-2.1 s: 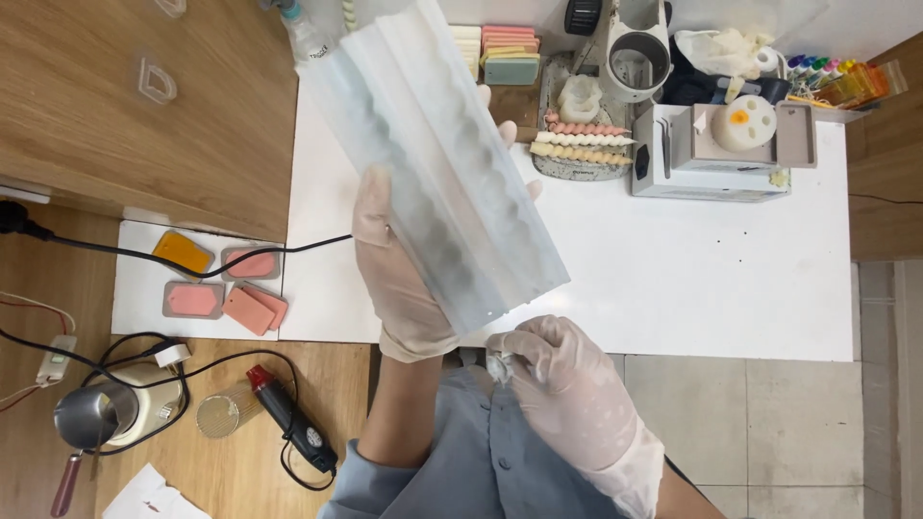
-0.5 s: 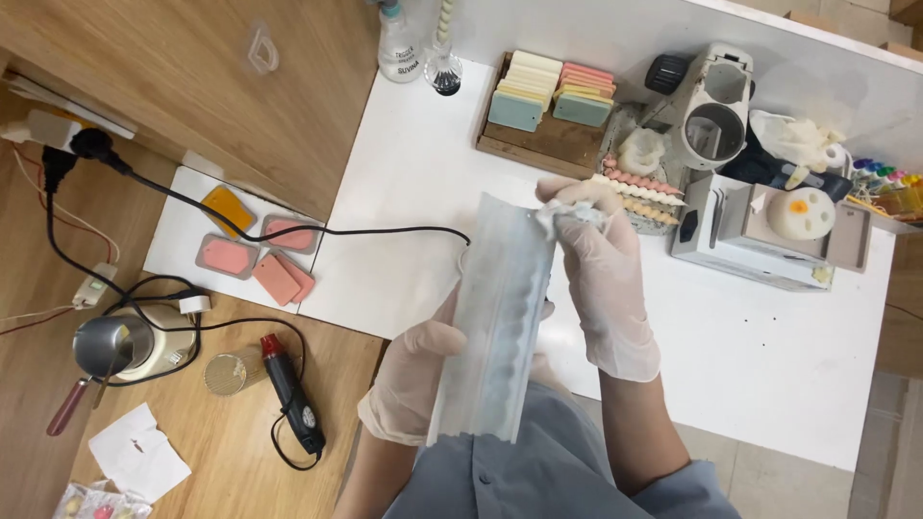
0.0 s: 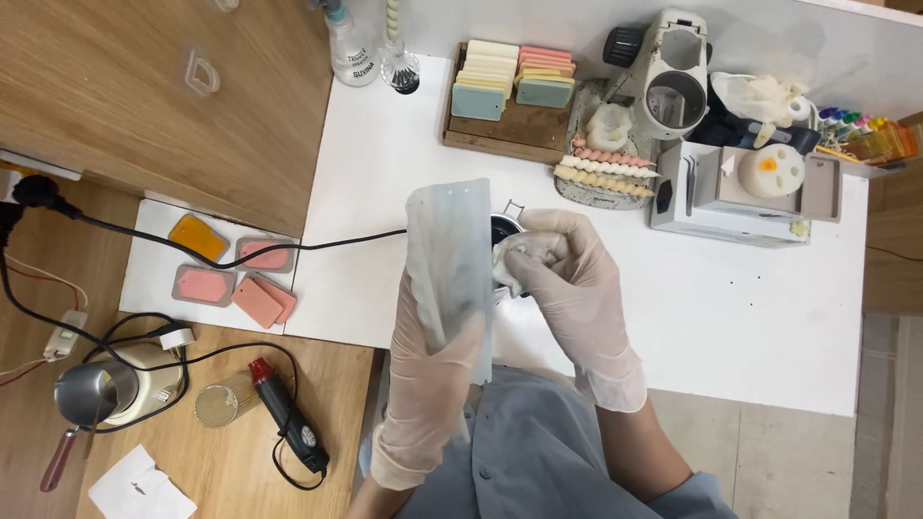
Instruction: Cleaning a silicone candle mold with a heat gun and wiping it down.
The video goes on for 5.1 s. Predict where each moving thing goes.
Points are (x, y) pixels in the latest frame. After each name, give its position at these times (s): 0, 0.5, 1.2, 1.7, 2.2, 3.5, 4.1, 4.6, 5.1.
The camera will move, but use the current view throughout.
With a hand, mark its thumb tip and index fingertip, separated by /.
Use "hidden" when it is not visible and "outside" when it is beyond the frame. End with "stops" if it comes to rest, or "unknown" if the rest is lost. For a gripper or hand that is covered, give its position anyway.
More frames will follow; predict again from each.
translucent silicone candle mold: (451, 274) (469, 263) (462, 270) (460, 276) (471, 293) (411, 293) (409, 291) (368, 262) (398, 244)
crumpled white wipe: (522, 259) (512, 276) (505, 264) (505, 247) (520, 216) (466, 295) (484, 325) (500, 369) (486, 337)
left hand: (478, 317)/(427, 241) (488, 304)/(454, 257) (469, 306)/(458, 268) (476, 311)/(464, 272) (484, 329)/(472, 298) (418, 297)/(433, 271) (424, 303)/(432, 278) (383, 270)/(385, 218) (369, 256)/(411, 172)
right hand: (520, 257)/(526, 219) (500, 277)/(507, 249) (473, 270)/(482, 254) (480, 260)/(484, 243) (497, 215)/(501, 199) (452, 311)/(471, 308) (475, 333)/(490, 331) (499, 389)/(502, 384) (470, 344)/(486, 332)

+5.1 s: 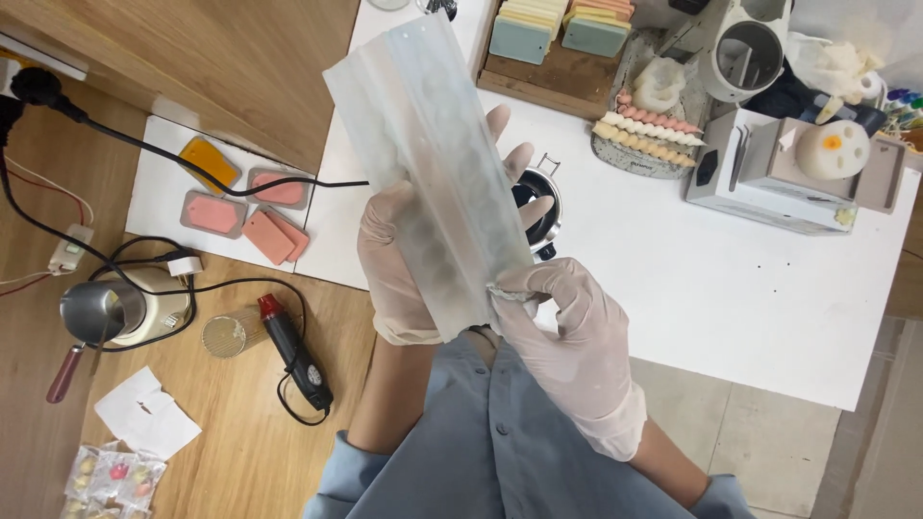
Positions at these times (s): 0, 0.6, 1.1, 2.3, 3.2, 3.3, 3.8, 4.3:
translucent silicone candle mold: (433, 180) (453, 190) (478, 197) (497, 238) (429, 207) (426, 189) (416, 160) (469, 183)
crumpled white wipe: (515, 294) (512, 262) (503, 234) (551, 213) (574, 183) (571, 187) (474, 276) (474, 242)
left hand: (404, 189)/(453, 101) (434, 236)/(511, 124) (481, 274)/(519, 227) (497, 288)/(505, 289) (380, 193)/(475, 135) (372, 172)/(460, 107) (369, 171)/(444, 94) (454, 232)/(479, 237)
right hand: (497, 299)/(516, 289) (508, 270)/(522, 258) (499, 231)/(529, 247) (556, 183)/(569, 192) (584, 149)/(587, 118) (584, 157)/(585, 124) (470, 271)/(472, 255) (459, 228)/(479, 228)

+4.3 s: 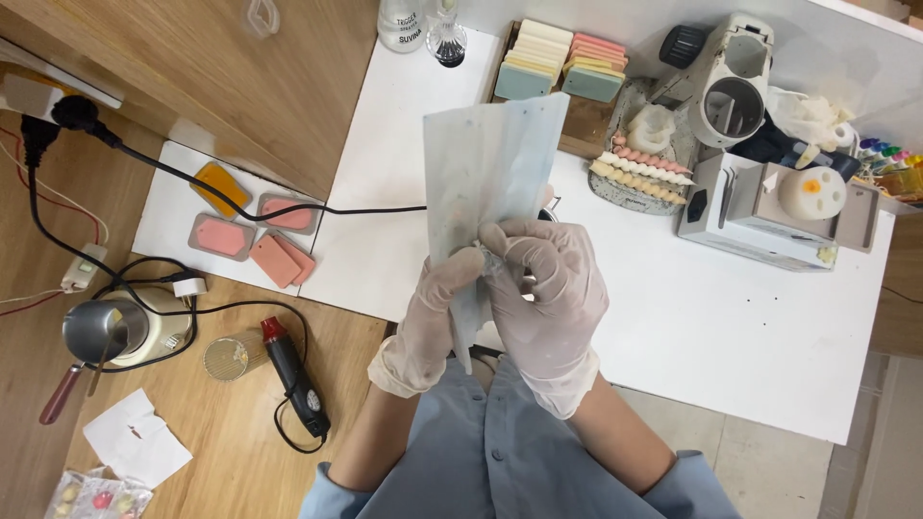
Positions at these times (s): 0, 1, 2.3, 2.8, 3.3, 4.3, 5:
translucent silicone candle mold: (485, 209) (435, 345) (400, 258) stops
crumpled white wipe: (495, 262) (440, 255) (481, 331) (464, 322) (446, 357) (457, 344) (450, 342)
black heat gun with red nozzle: (296, 378) (296, 378) (296, 378) (296, 378) (306, 383) (373, 374) (373, 369)
left hand: (473, 253)/(494, 260) (445, 380)/(456, 335) (360, 261)/(344, 251) (278, 410)/(284, 419) (335, 417)/(306, 425) (368, 396)/(373, 366) (364, 392)/(361, 366)
right hand: (480, 249)/(501, 249) (427, 263)/(443, 254) (479, 331)/(482, 325) (461, 322)/(459, 313) (442, 355)/(436, 346) (452, 345)/(445, 340) (451, 345)/(442, 346)

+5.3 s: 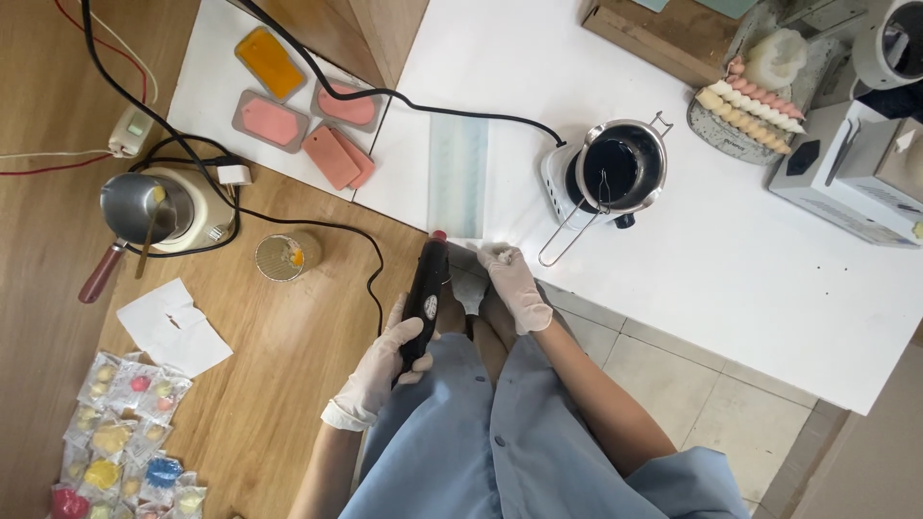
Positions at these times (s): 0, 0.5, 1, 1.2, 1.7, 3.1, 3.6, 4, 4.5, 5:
crumpled white wipe: (498, 255) (499, 245) (494, 245) (496, 241) (494, 244) hidden hidden hidden (469, 314) (493, 257)
black heat gun with red nozzle: (423, 298) (421, 308) (423, 302) (423, 305) (417, 311) (391, 313) (386, 279) (378, 263) (375, 261) (394, 246)
left hand: (416, 323)/(408, 291) (411, 331)/(408, 299) (412, 328)/(417, 295) (412, 329)/(420, 300) (405, 339)/(412, 308) (377, 327)/(392, 322) (374, 289)/(388, 284) (361, 269)/(380, 266) (356, 280)/(370, 251) (378, 251)/(380, 234)
right hand: (484, 249)/(488, 249) (485, 243)/(490, 244) (479, 245)/(483, 248) (481, 244)/(484, 245) (478, 244)/(480, 245) (743, 434)/(767, 420) unknown

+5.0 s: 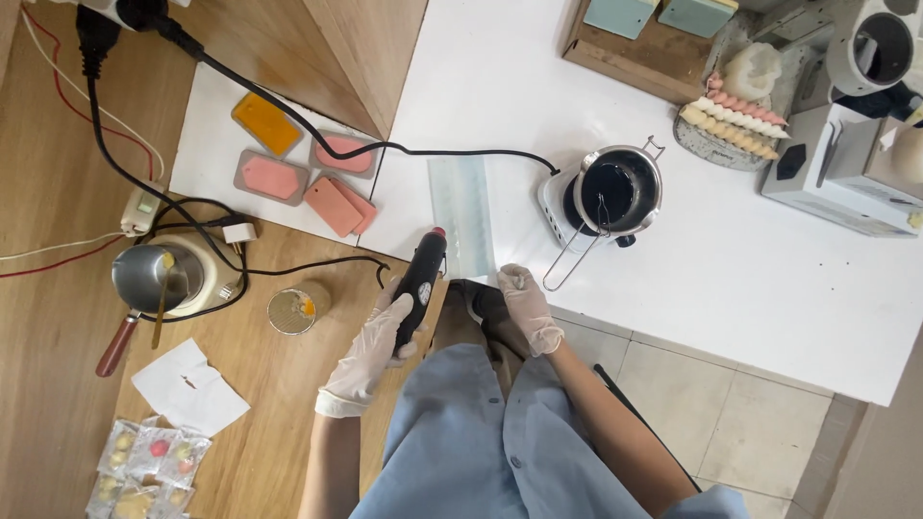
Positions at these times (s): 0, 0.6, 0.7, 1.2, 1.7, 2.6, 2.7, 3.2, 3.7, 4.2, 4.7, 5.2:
black heat gun with red nozzle: (418, 287) (423, 274) (429, 269) (421, 271) (419, 271) (418, 265) (415, 265) (425, 269) (429, 263) stops
left hand: (406, 298)/(403, 277) (412, 284)/(413, 268) (415, 280)/(419, 266) (404, 279)/(413, 265) (400, 280)/(408, 264) (397, 272)/(406, 259) (396, 272)/(405, 259) (404, 275)/(417, 263) (409, 268)/(425, 259) stops

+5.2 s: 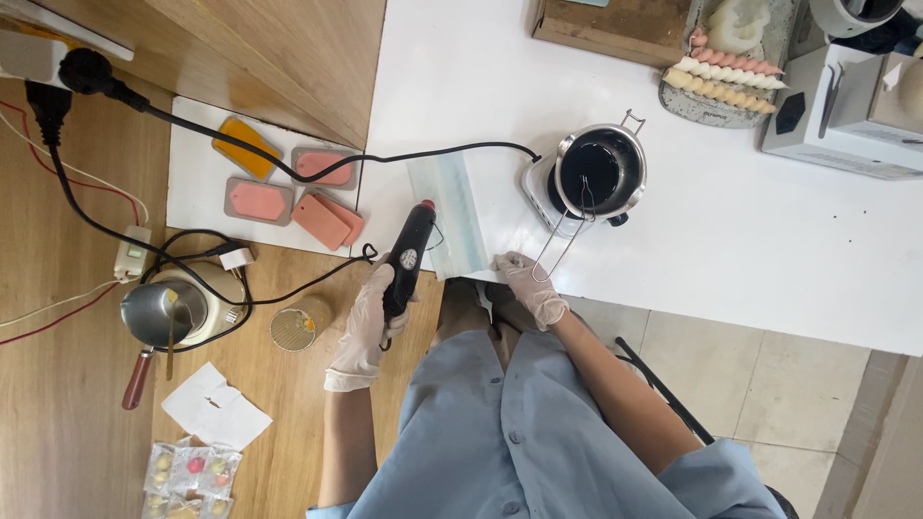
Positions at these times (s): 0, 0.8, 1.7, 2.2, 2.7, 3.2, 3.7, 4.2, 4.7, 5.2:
black heat gun with red nozzle: (407, 258) (406, 260) (409, 257) (408, 251) (406, 242) (403, 215) (397, 213) (393, 211) (381, 214) (388, 220)
left hand: (386, 266)/(404, 255) (383, 265)/(406, 256) (382, 261)/(402, 281) (379, 257)/(399, 271) (378, 245)/(398, 261) (376, 215)/(397, 233) (371, 214)/(390, 230) (366, 211)/(386, 228) (354, 214)/(378, 233) (358, 223)/(382, 239)

